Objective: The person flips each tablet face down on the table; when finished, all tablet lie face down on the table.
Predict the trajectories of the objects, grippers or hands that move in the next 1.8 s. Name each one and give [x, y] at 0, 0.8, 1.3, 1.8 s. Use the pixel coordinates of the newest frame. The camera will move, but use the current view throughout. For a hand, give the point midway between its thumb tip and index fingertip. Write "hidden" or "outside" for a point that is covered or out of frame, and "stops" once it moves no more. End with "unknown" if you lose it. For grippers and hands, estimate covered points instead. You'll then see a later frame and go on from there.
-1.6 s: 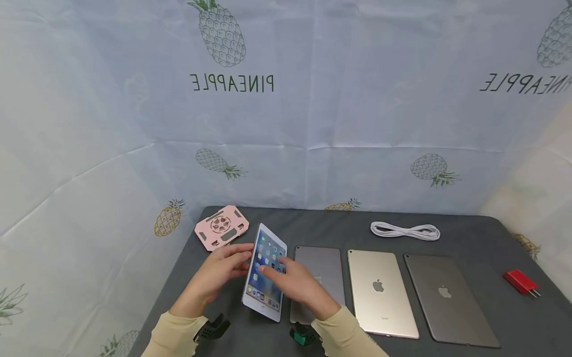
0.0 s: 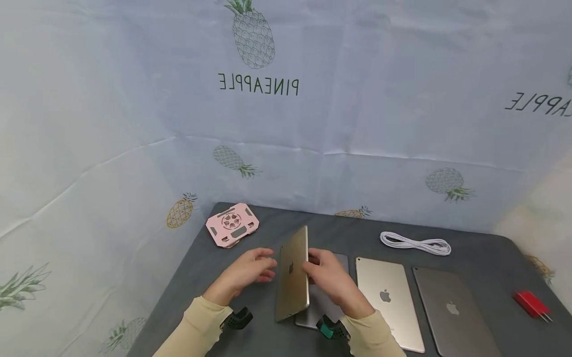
small gold tablet with white front: [293, 274] [282, 272] [275, 273] [270, 277]
left hand: [273, 261] [269, 267] [258, 258] [252, 259]
right hand: [299, 261] [295, 266] [292, 272] [287, 275]

